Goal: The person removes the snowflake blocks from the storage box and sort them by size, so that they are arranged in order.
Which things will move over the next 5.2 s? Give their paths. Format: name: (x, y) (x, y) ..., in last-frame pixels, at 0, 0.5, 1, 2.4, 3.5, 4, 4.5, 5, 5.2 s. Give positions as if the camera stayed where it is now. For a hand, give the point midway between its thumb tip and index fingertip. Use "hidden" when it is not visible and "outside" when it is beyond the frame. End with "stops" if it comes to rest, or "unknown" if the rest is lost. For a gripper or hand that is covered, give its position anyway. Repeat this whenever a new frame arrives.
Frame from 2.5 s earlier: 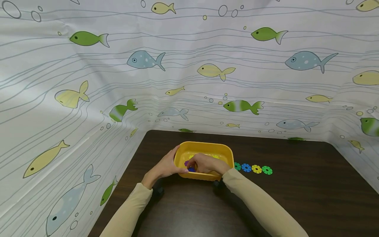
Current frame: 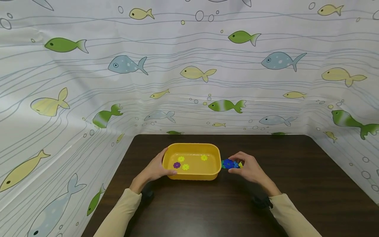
dark blue snowflake block: (228, 164) (248, 165) (261, 164) (263, 165) stops
right hand: (227, 166) (246, 168) (260, 167) (263, 166) (212, 157) (200, 160) (199, 163) (199, 163) (197, 164)

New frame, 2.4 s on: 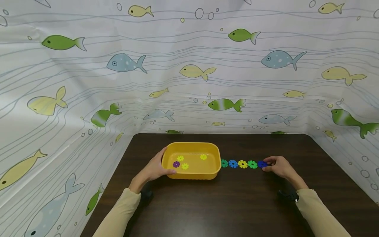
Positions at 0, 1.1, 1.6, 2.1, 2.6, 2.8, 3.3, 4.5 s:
small lime snowflake block: (203, 157) (203, 157) (203, 157) (203, 157) (201, 157) (200, 157) (199, 155) (238, 157)
right hand: (263, 165) (212, 156) (200, 160) (199, 162) (198, 163) (196, 164) (196, 161) (235, 159)

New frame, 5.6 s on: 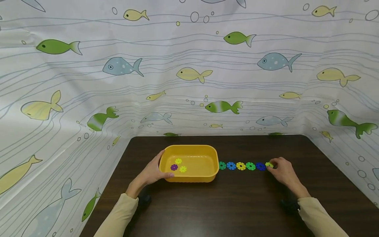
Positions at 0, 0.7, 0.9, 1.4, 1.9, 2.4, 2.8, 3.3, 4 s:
right hand: (267, 167) (269, 167) (269, 165) (253, 161) (213, 158) (186, 165) (179, 171) stops

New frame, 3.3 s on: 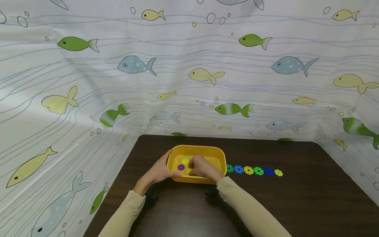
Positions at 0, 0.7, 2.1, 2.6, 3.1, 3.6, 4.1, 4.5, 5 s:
small lime snowflake block: (189, 170) (191, 169) (224, 162) (245, 166) (270, 169) (286, 171) stops
right hand: (185, 174) (186, 172) (220, 165) (242, 169) (268, 172) (285, 173) (287, 173) (287, 173) (282, 166)

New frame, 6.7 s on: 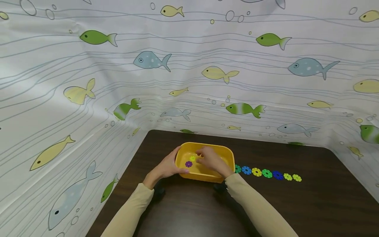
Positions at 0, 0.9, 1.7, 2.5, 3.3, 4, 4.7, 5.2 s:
small lime snowflake block: (193, 159) (193, 159) (195, 159) (203, 157) (226, 161) (256, 164) (287, 170) (300, 172)
right hand: (192, 159) (189, 160) (191, 161) (199, 160) (221, 163) (253, 167) (285, 173) (299, 174)

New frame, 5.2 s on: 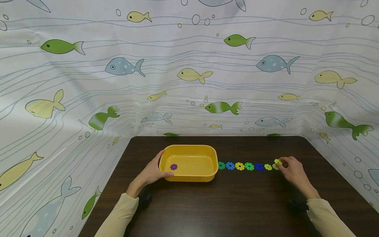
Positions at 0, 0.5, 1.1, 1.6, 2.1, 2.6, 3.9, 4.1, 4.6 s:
small lime snowflake block: (278, 162) (284, 165) stops
right hand: (278, 164) (285, 166) (285, 168) (279, 161) (251, 158) (218, 160) (169, 172) stops

